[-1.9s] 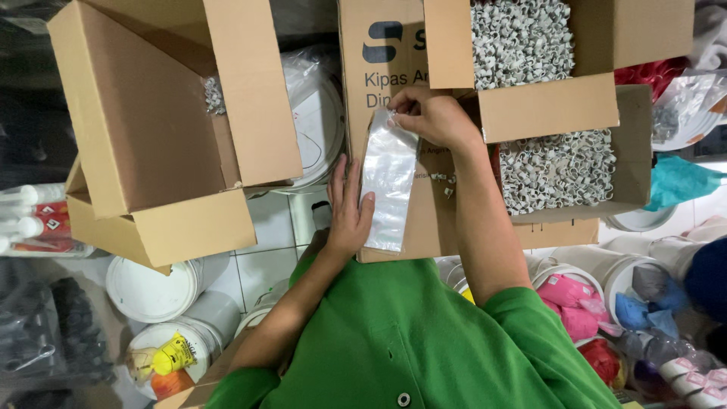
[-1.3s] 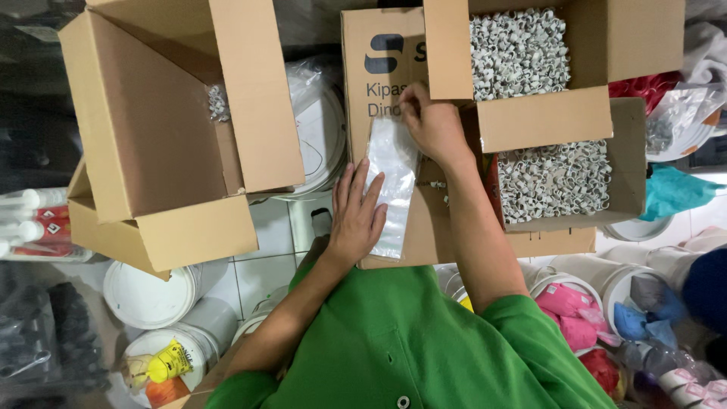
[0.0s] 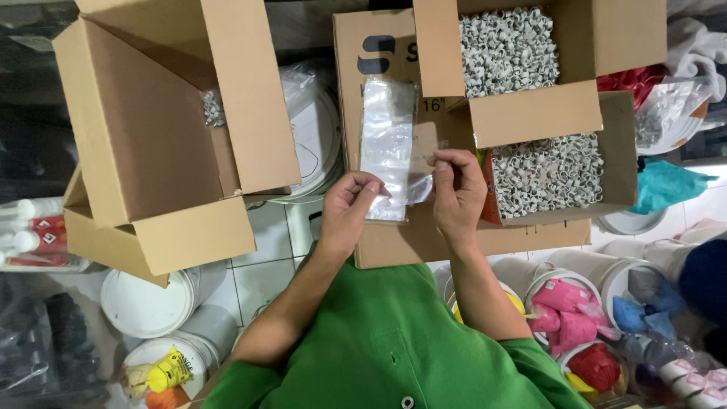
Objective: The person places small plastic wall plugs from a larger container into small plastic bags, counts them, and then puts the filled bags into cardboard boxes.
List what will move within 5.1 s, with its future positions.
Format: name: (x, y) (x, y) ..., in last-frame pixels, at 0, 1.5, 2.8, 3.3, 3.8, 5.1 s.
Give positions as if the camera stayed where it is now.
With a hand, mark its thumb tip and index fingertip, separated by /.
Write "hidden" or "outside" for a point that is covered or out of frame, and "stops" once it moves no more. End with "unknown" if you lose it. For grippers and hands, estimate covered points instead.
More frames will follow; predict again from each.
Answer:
clear plastic bag: (407, 184) (393, 202) (371, 188) (369, 180) (380, 186) (385, 193)
left hand: (375, 184)/(380, 183) (400, 213)/(391, 192) (379, 185)/(383, 179) (376, 184)/(378, 186) (394, 193)/(378, 181) (389, 192)/(381, 185)
right hand: (441, 162)/(439, 156) (410, 187)/(409, 179) (401, 188)/(407, 189) (410, 180)/(405, 180) (401, 183)/(411, 163) (402, 198)/(394, 188)

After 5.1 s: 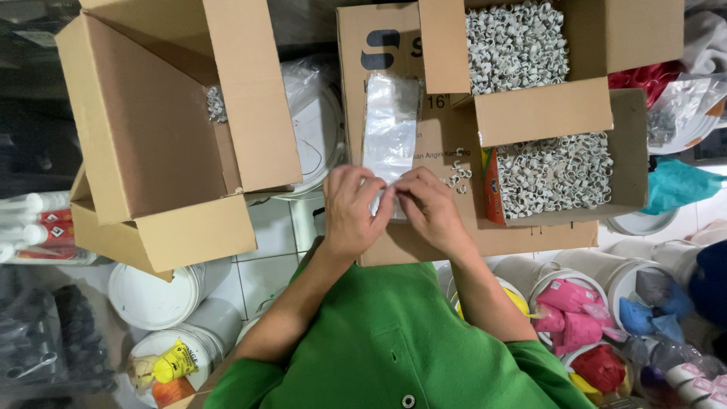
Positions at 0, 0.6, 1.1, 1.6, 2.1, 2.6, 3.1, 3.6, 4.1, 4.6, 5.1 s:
clear plastic bag: (386, 191) (389, 186) (391, 181) (391, 181) (381, 183) (373, 181) (376, 184) (377, 183) (385, 187) stops
bunch of small white plastic clips: (459, 176) (459, 176) (459, 176) (459, 176) (459, 176) (459, 176) (440, 183) (442, 177) (436, 179) (430, 177) (427, 177)
left hand: (390, 190)/(382, 183) (365, 175)/(371, 175) (366, 180)/(374, 181) (366, 178)/(373, 183) (365, 177)/(369, 182) (354, 175)/(358, 180) (358, 176)/(361, 183) (358, 178)/(362, 181) (364, 179)/(367, 186) (366, 181)/(372, 187) (370, 182)/(375, 185)
right hand: (404, 196)/(396, 186) (418, 188)/(408, 177) (406, 193)/(399, 179) (411, 183)/(398, 190) (407, 183)/(407, 186) (491, 170)/(491, 155) (441, 193)/(439, 175) (443, 178)/(442, 172) (436, 184)/(440, 173) (432, 184)/(435, 170) (432, 183)/(434, 172)

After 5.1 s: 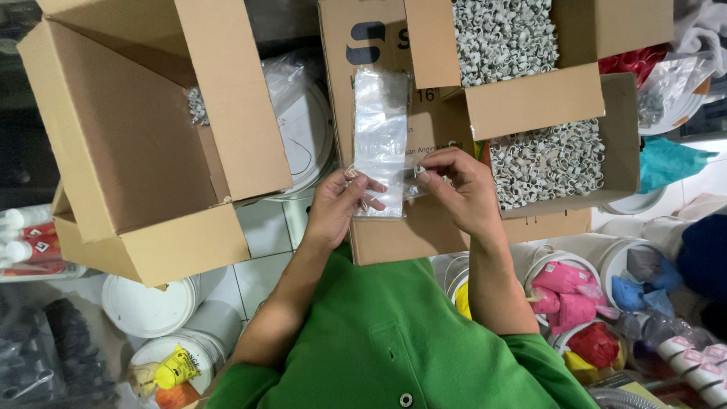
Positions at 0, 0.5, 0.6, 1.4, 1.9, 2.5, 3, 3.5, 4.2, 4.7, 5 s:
bunch of small white plastic clips: (418, 173) (438, 161) (441, 155) (429, 156) (426, 159) (410, 174) (376, 202) (371, 200) (360, 190) stops
bunch of small white plastic clips: hidden hidden hidden hidden hidden hidden hidden hidden (452, 161) (438, 154) (437, 155)
left hand: (360, 179)/(366, 182) (357, 175)/(361, 182) (357, 177)/(362, 181) (361, 179)/(365, 180) (363, 179)/(368, 179) (369, 182)/(378, 181) (361, 182)/(379, 175) (360, 175)/(385, 173) (343, 173)/(368, 168) (345, 173)/(368, 170) (352, 177)/(367, 171)
right hand: (424, 177)/(425, 166) (445, 163)/(445, 151) (443, 158)/(446, 146) (435, 161)/(442, 151) (432, 167)/(439, 156) (420, 180)/(428, 167) (422, 192)/(425, 166) (427, 177)/(433, 169) (452, 167)/(455, 143) (442, 162)/(438, 149) (444, 161)/(438, 153)

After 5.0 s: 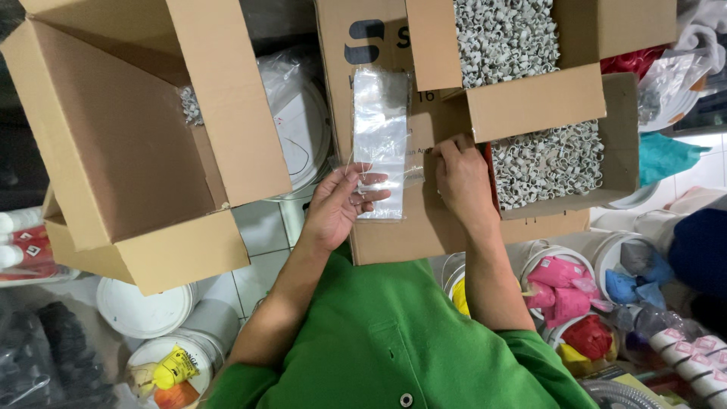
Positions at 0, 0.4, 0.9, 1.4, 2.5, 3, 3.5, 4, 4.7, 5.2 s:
bunch of small white plastic clips: (359, 190) (366, 192) (363, 190) (367, 193) (364, 196) (357, 191) (370, 193) (379, 176) hidden hidden
bunch of small white plastic clips: (436, 152) (435, 163) (428, 161) (417, 171) (404, 179) (359, 192) (372, 192) (381, 177) hidden hidden
left hand: (351, 176)/(365, 169) (354, 177)/(365, 171) (353, 176)/(367, 171) (354, 177)/(371, 172) (355, 178)/(371, 177) (344, 173)/(361, 169) (353, 180)/(379, 176) (386, 209)/(335, 147) (388, 194)/(379, 163) (389, 191)/(377, 152)
right hand: (443, 158)/(438, 151) (437, 161)/(443, 157) (430, 162)/(439, 155) (419, 170)/(426, 162) (409, 182)/(410, 175) (414, 184)/(423, 160) (412, 162)/(416, 166) (415, 174)/(420, 177) (422, 175)/(412, 171) (424, 176)/(410, 156)

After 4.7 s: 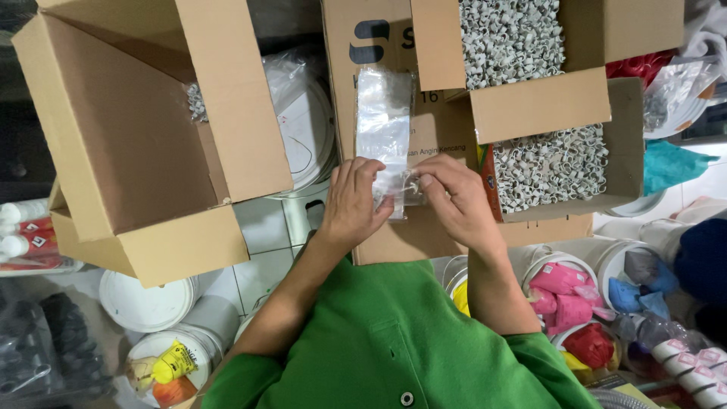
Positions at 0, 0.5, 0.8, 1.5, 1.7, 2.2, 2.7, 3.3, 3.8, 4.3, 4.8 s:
clear plastic bag: (395, 186) (397, 181) (397, 186) (381, 190) (382, 191) (383, 191) (385, 191) (394, 192) stops
bunch of small white plastic clips: hidden hidden hidden (451, 181) (447, 183) (445, 180) (439, 176) (422, 188) (427, 184) (417, 189) (416, 188)
left hand: (391, 196)/(382, 164) (392, 192)/(380, 153) (393, 186)/(377, 149) (377, 198)/(369, 166) stops
right hand: (425, 177)/(415, 173) (426, 178)/(413, 158) (422, 185)/(406, 163) (458, 188)/(456, 175) (442, 195)/(449, 180) (446, 183)/(445, 173) (441, 177)/(441, 169) (432, 188)/(438, 176) (430, 186)/(434, 176) (423, 189)/(426, 177) (423, 188)/(424, 176)

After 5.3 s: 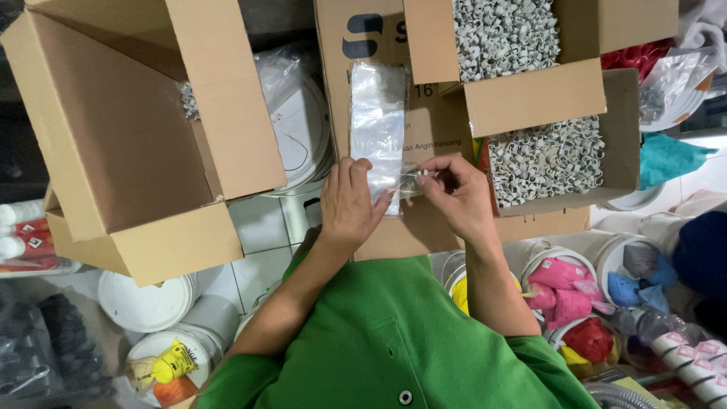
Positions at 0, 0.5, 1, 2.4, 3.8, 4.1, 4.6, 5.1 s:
bunch of small white plastic clips: (413, 180) (409, 179) (411, 191) (371, 193) (372, 197) (372, 197) hidden hidden
small white plastic clip: hidden hidden hidden (441, 160) (437, 154) (437, 155) (432, 178) (410, 187)
right hand: (419, 181)/(423, 170) (423, 180)/(420, 167) (420, 191)/(415, 177) (449, 181)/(440, 161) (441, 160)/(439, 149) (438, 159)/(441, 151) (436, 183)/(440, 174) (414, 190)/(417, 181)

